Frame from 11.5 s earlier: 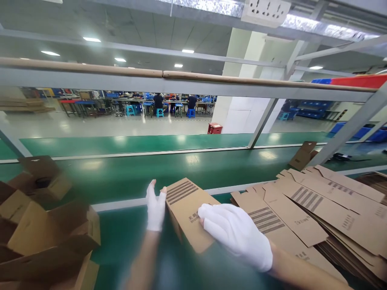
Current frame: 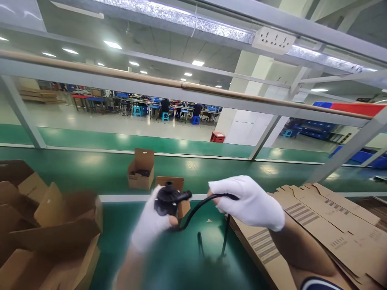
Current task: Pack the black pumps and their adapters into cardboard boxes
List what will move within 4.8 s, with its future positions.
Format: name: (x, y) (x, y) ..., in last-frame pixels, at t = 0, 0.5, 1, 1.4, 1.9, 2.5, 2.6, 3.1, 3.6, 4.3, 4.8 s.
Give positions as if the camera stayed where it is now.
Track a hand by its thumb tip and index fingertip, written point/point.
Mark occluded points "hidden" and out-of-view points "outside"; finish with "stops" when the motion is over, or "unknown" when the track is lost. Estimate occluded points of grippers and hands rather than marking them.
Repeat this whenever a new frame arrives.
brown cardboard box: (172, 193) (172, 193) (172, 193) (172, 193) (172, 193) (167, 221) (167, 222) (177, 223) (172, 229) (180, 229) (180, 237)
black pump with cable: (169, 201) (180, 208) (187, 215) (188, 215) (177, 203) (155, 206) (160, 215) (175, 229) (171, 242) (183, 242) (183, 254)
black power adapter: hidden hidden hidden hidden (190, 229) (191, 242) (191, 242) (191, 242) (195, 258) (202, 228) (205, 211)
left hand: (176, 220)/(172, 194) (180, 228)/(186, 196) (185, 229)/(196, 203) (189, 231)/(194, 211) (184, 217)/(183, 196) (149, 227)/(153, 227) (151, 229)/(154, 229) (163, 238)/(163, 240) (171, 260)/(171, 252) (193, 251)/(186, 242) (195, 262)/(181, 252)
right hand: (213, 197)/(205, 201) (197, 202)/(175, 190) (189, 186)/(184, 186) (194, 183)/(188, 184) (186, 208)/(171, 193) (153, 204)/(155, 203) (154, 209)/(158, 209) (166, 228)/(169, 225) (185, 240)/(188, 240) outside (205, 211)/(206, 213)

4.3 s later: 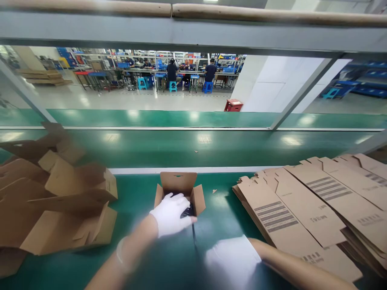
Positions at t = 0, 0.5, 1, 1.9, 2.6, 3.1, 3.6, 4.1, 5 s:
brown cardboard box: (180, 201) (181, 208) (180, 209) (176, 211) (174, 203) (178, 164) (176, 140) (90, 136) (90, 136)
black pump with cable: (186, 210) (187, 219) (172, 214) (174, 216) (174, 216) (179, 168) (179, 143) (166, 143) (166, 143)
black power adapter: (203, 201) (208, 185) (195, 194) (178, 205) (173, 201) (181, 165) hidden hidden hidden
brown cardboard box: (302, 208) (302, 208) (302, 208) (302, 208) (302, 208) (310, 209) (317, 209) (250, 201) (186, 189)
left hand: (195, 219)/(190, 210) (197, 227)/(186, 217) (192, 231)/(188, 212) (179, 240)/(186, 242) (164, 222)/(171, 210) (174, 175)/(172, 177) (188, 161)/(186, 157) (233, 212)/(216, 175) (178, 175)/(162, 153)
right hand: outside/(224, 280) (208, 186)/(210, 187) (182, 209)/(182, 211) (191, 211)/(189, 207) (188, 216)/(179, 205) (250, 182)/(241, 177) (287, 179)/(302, 186) (266, 156)/(274, 158) (221, 163)/(217, 160)

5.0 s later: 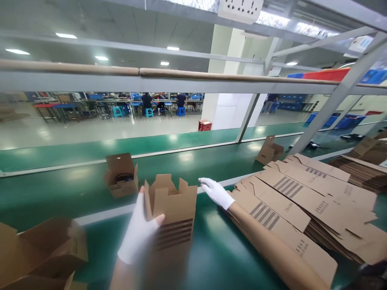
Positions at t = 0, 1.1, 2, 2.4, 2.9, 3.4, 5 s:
brown cardboard box: (171, 226) (194, 216) (210, 238) (210, 248) (186, 232) (182, 222) (174, 240)
left hand: (162, 209)/(142, 186) (194, 245)/(184, 199) (200, 241)/(196, 220) (204, 273)/(200, 221) (174, 224)/(165, 192) unknown
right hand: (202, 184)/(198, 181) (199, 253)/(186, 236) (211, 217)/(193, 207) (208, 240)/(195, 221) (210, 209)/(199, 193) (199, 244)/(201, 244) (175, 213)/(171, 214)

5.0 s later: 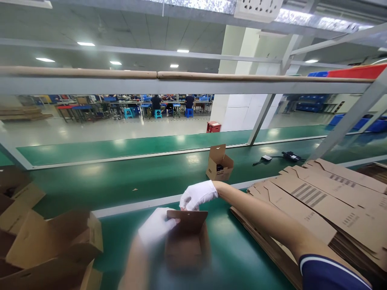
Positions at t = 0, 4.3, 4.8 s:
brown cardboard box: (186, 240) (166, 213) (166, 213)
black pump with cable: (291, 157) (241, 167) hidden
right hand: (188, 213)/(183, 214) (229, 162)/(245, 165) unknown

